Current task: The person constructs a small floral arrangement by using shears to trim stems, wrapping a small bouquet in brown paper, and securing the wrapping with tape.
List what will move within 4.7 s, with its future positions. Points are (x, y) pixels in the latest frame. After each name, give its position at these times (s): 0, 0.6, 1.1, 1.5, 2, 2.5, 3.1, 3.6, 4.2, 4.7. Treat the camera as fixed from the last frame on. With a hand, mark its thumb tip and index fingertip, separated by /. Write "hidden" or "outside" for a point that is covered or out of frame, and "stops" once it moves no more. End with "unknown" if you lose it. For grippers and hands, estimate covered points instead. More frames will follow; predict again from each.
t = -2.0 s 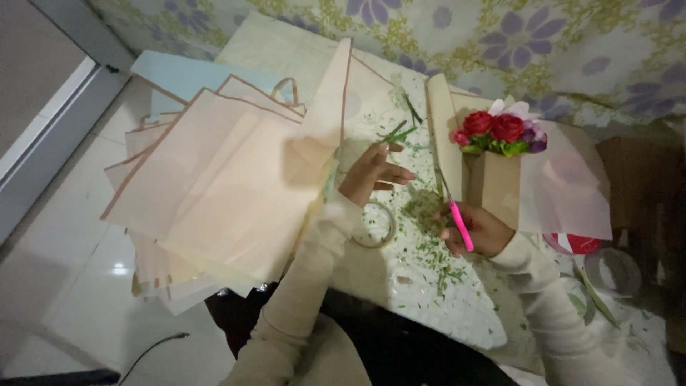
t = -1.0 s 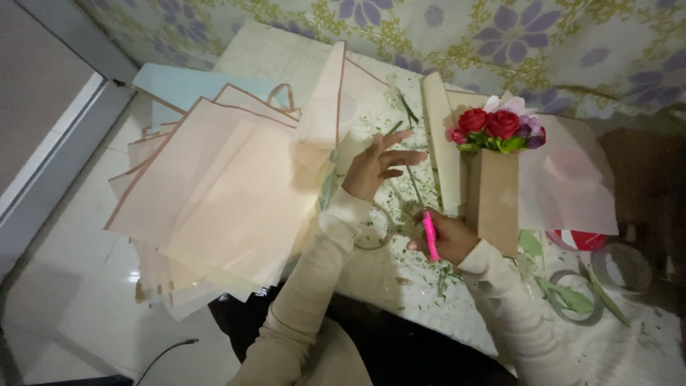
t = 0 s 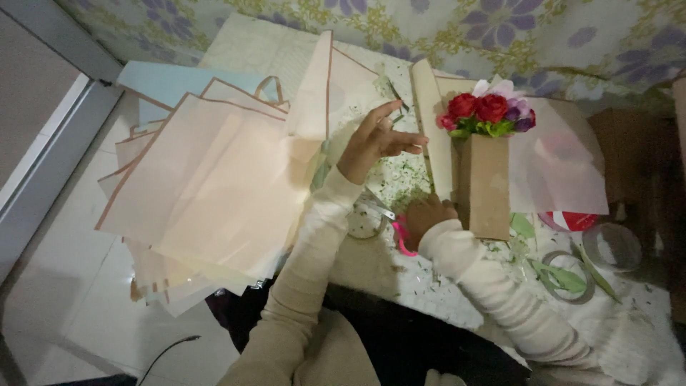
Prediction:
pink-handled scissors: (393, 222) (413, 209) stops
flower bouquet in brown cardboard holder: (488, 145) (488, 145) (476, 137) (466, 142) (453, 121) (459, 118) (473, 104) (477, 94) (445, 98) (477, 115)
folded cream wrapping sheet: (431, 120) (431, 120) (425, 92) (421, 102) (414, 99) (419, 95) (442, 28) (462, 12) (491, 13) outside
left hand: (388, 116)/(399, 100) (436, 163)/(448, 144) (448, 151)/(451, 135) (437, 145)/(406, 143) (448, 151)/(418, 148) (457, 156)/(417, 137) (446, 161)/(418, 101) (465, 170)/(434, 113) (462, 155)/(408, 113) (467, 155)/(449, 117)
right hand: (408, 243)/(414, 217) (458, 180)/(459, 167) (541, 165)/(534, 172) (455, 186)/(514, 151) (449, 164)/(506, 140) (451, 159)/(507, 147) (451, 163)/(529, 149) (450, 161)/(521, 163) (465, 188)/(507, 165) (584, 92)/(577, 76)

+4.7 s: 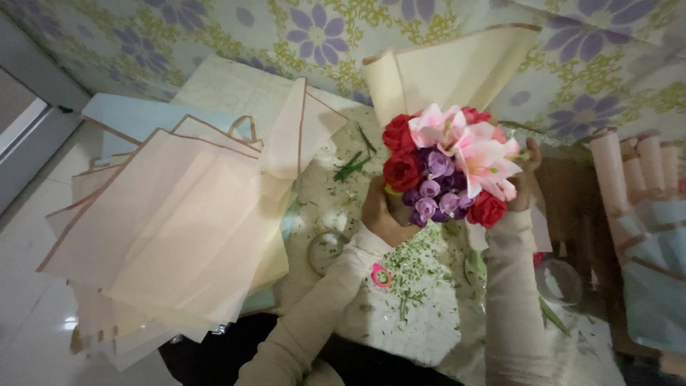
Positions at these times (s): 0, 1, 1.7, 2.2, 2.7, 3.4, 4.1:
flower bouquet in brown cardboard holder: (439, 177) (432, 163) (410, 162) (404, 153) (455, 184) (431, 169) (395, 152)
folded cream wrapping sheet: (450, 75) (512, 150) (479, 152) (484, 143) (487, 109) (483, 119) (449, 116)
left hand: (432, 209)/(415, 174) (431, 222)/(402, 168) (438, 221)/(392, 169) (422, 203)/(383, 167) (414, 226)/(408, 192) (409, 222)/(383, 175) (408, 201)/(378, 160)
right hand: (530, 157)/(524, 141) (498, 211)/(527, 194) (474, 225)/(503, 211) (541, 181)/(488, 166) (531, 155)/(555, 127) (521, 176)/(591, 167) (516, 200)/(561, 178)

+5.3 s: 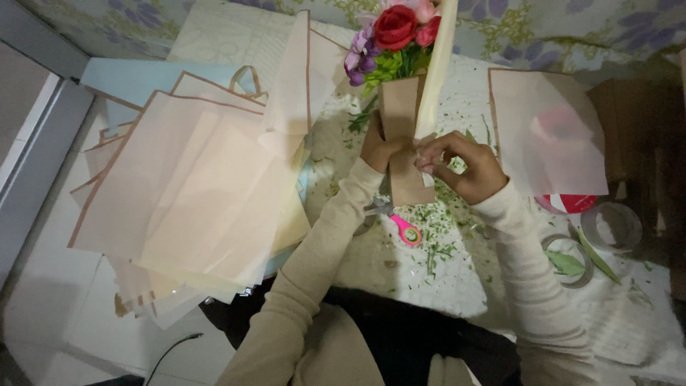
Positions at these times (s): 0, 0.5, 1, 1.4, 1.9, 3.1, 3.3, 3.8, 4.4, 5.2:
pink-handled scissors: (394, 218) (394, 218) (394, 218) (394, 218) (394, 218) (394, 218) (394, 218) (394, 218) (365, 227) (406, 159)
flower bouquet in brown cardboard holder: (399, 94) (392, 98) (396, 99) (392, 106) (376, 92) (468, 100) (435, 102) (472, 100) stops
folded cream wrapping sheet: (437, 70) (434, 74) (435, 74) (444, 58) (450, 31) (430, 7) (400, 45) (402, 67) stops
thin roll of clear tape: (339, 206) (339, 206) (339, 206) (339, 206) (339, 206) (339, 206) (339, 206) (339, 206) (349, 205) (419, 138)
left hand: (417, 138)/(390, 105) (418, 144)/(388, 109) (423, 145)/(396, 111) (418, 144)/(396, 121) (420, 129)/(393, 107) (443, 163)/(427, 113) (442, 142)/(418, 100) (347, 184)/(338, 171) (355, 185)/(350, 175) (452, 120)/(457, 120)
right hand: (422, 168)/(422, 156) (414, 170)/(417, 152) (415, 171)/(448, 121) (417, 161)/(456, 123) (423, 151)/(460, 124) (435, 163)/(479, 122) (435, 130)/(458, 114) (418, 186)/(415, 171) (398, 215)/(395, 205) (438, 144)/(444, 142)

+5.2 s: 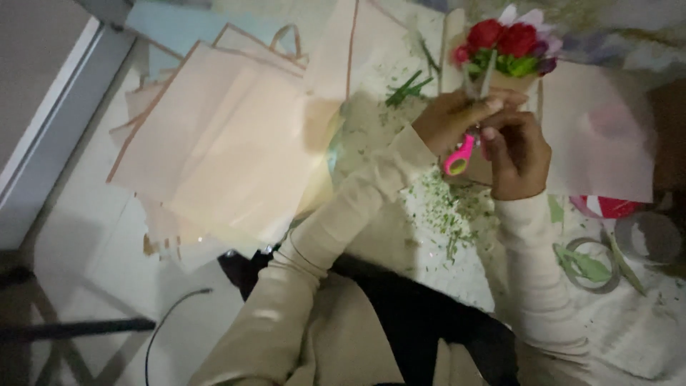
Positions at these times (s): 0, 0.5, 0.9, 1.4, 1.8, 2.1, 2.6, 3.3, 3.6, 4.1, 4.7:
pink-handled scissors: (472, 131) (541, 69) (572, 115) (622, 163) outside outside outside (659, 199) (641, 202) (616, 202) (622, 206)
thin roll of clear tape: (495, 107) (570, 55) (533, 66) (574, 104) (649, 89) (673, 87) (659, 105) (634, 118) (619, 120) (602, 125) (612, 125)
left hand: (519, 98)/(519, 101) (531, 42)/(564, 51) (484, 25)/(552, 12) (532, 72)/(541, 92) (559, 140)/(612, 100) (560, 143)/(599, 121) (558, 143)/(615, 83) (560, 135)/(607, 87) (557, 140)/(600, 91) (556, 128)/(576, 99) (554, 95)/(567, 103)
right hand: (492, 126)/(499, 125) (519, 116)/(543, 87) (496, 132)/(576, 81) (552, 160)/(627, 112) (535, 158)/(644, 125) (546, 146)/(647, 124) (536, 166)/(615, 156) (531, 164)/(579, 161) (515, 164)/(565, 158) (511, 162)/(552, 164) (507, 161)/(547, 162)

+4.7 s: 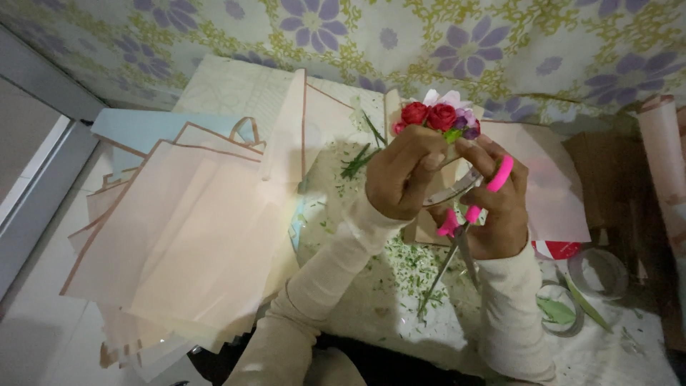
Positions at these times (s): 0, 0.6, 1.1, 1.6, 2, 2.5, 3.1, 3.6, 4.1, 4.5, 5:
left hand: (435, 152)/(450, 156) (432, 155)/(455, 150) (426, 177)/(432, 177) (428, 164)/(439, 165) (435, 164)/(442, 172) (433, 164)/(455, 161) (436, 183)/(434, 167) (421, 162)/(446, 155) (419, 159)/(433, 168) (418, 163)/(438, 161) (423, 169)/(438, 162)
right hand: (430, 202)/(459, 200) (425, 202)/(453, 196) (426, 206)/(453, 198) (423, 205)/(453, 198) (417, 202)/(446, 192) (417, 205)/(447, 195) (427, 196)/(456, 191) (423, 203)/(449, 197) (424, 204)/(453, 201) (425, 204)/(457, 196) (425, 195)/(454, 195)

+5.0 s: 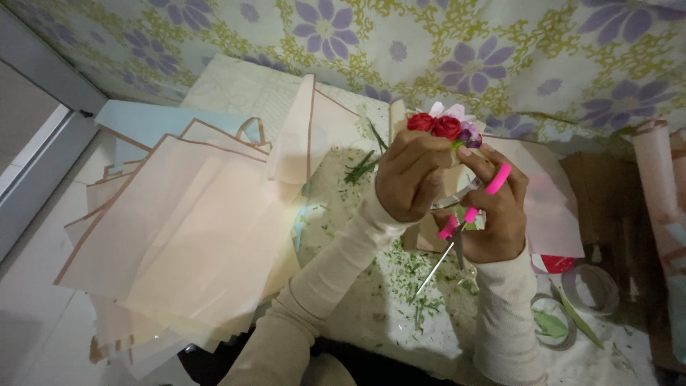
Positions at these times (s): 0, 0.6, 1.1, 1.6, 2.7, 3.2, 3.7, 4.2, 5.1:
pink-handled scissors: (459, 233) (458, 229) (459, 234) (459, 235) (452, 236) (478, 233) (471, 233) (468, 231) (465, 234)
thin roll of clear tape: (451, 182) (448, 180) (452, 184) (448, 190) (438, 200) (452, 195) (454, 197) (453, 193) (454, 199)
left hand: (436, 174)/(448, 169) (437, 169)/(446, 167) (439, 167)/(444, 172) (440, 163)/(446, 180) (437, 173)/(451, 165) (446, 218)/(451, 175) (435, 210)/(449, 187) (438, 211)/(448, 202) (437, 210)/(445, 210)
right hand: (432, 201)/(461, 202) (429, 202)/(457, 201) (433, 203)/(461, 205) (428, 212)/(457, 210) (421, 227)/(452, 217) (421, 224)/(471, 206) (427, 214)/(473, 210) (425, 217)/(470, 216) (428, 220)/(471, 214)

